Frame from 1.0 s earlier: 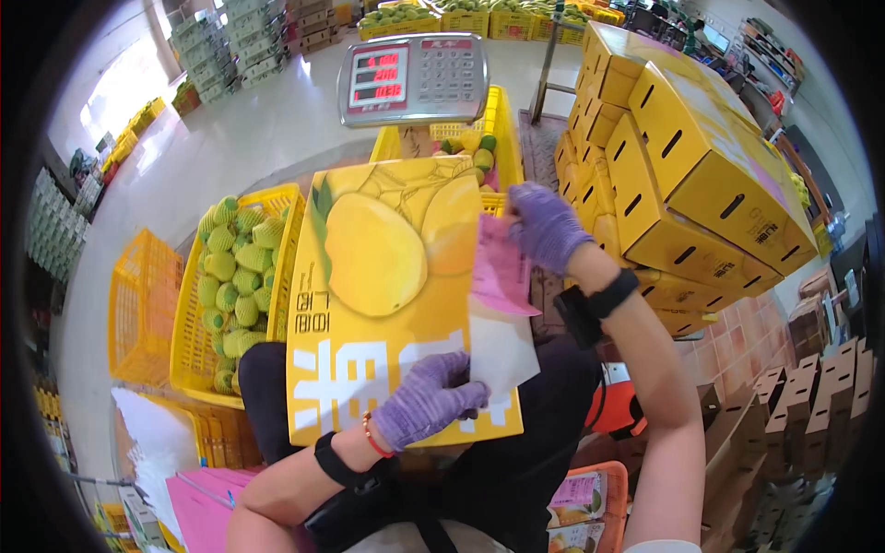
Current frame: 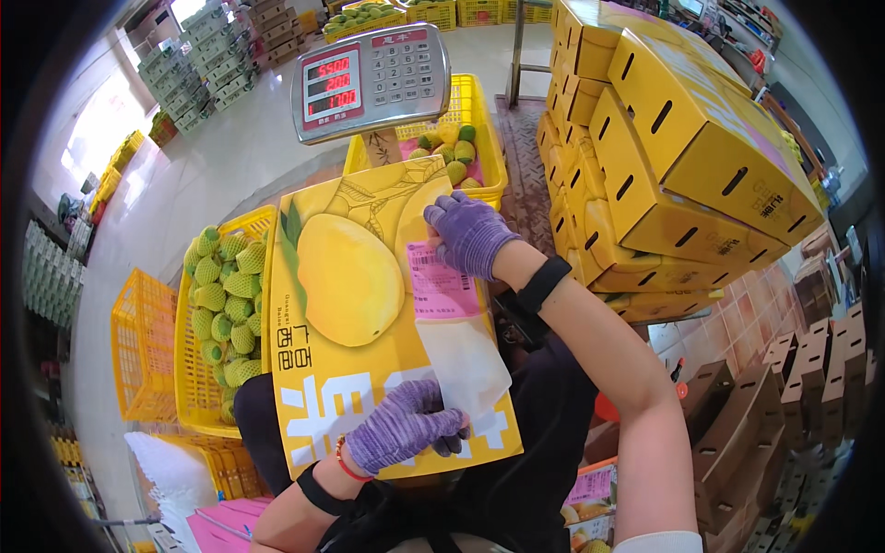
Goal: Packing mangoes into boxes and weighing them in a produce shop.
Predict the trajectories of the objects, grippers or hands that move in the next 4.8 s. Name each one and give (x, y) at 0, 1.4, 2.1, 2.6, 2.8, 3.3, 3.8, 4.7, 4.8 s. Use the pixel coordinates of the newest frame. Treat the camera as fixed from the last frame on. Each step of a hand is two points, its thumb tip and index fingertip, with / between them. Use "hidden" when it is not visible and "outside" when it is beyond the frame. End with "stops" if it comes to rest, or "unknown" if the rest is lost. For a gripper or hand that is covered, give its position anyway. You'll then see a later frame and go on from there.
yellow mango box: (387, 315) (415, 366) (378, 338) (365, 349) (381, 334) (393, 312) (380, 314) (376, 303) (376, 304)
pink shipping label: (441, 281) (458, 281) (441, 291) (417, 307) (439, 291) (458, 278) (454, 284) (446, 288) (445, 288)
left hand: (468, 413)/(468, 415) (440, 352)/(460, 305) (416, 427)/(396, 349) (371, 428)/(332, 363) (340, 327)/(302, 276) (350, 284)/(307, 241) (343, 293)/(304, 251) (339, 444)/(299, 414) (333, 441)/(299, 411)
right hand: (434, 245)/(434, 223) outside (628, 471)/(633, 455) (432, 386)/(396, 340) (397, 514)/(353, 505) outside (340, 531)/(297, 518) (421, 186)/(430, 162) (418, 183)/(428, 166)

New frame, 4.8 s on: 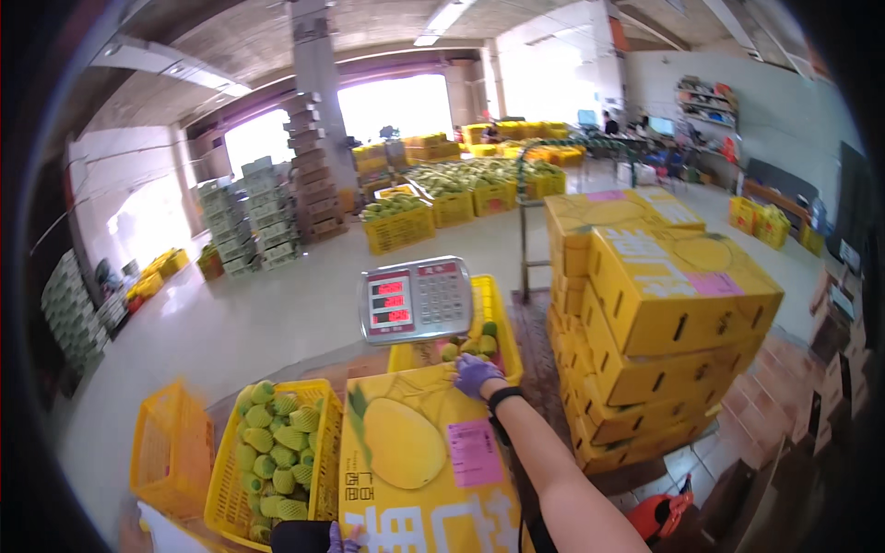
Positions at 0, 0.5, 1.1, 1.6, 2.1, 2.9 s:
yellow mango box: (422, 463) (430, 472) (438, 483) (433, 481) (434, 486) (446, 481)
pink shipping label: (474, 452) (481, 485) (472, 521) (468, 529) stops
left hand: outside/(355, 528) (314, 501)/(308, 494) (329, 443)/(322, 440) (328, 441)/(328, 452) (335, 443)/(332, 452) (315, 464)/(345, 467)
right hand: (452, 377)/(459, 364) (502, 396)/(517, 385) (577, 439)/(586, 439) (526, 425)/(516, 393) (526, 438)/(525, 401) (596, 449)/(580, 452)

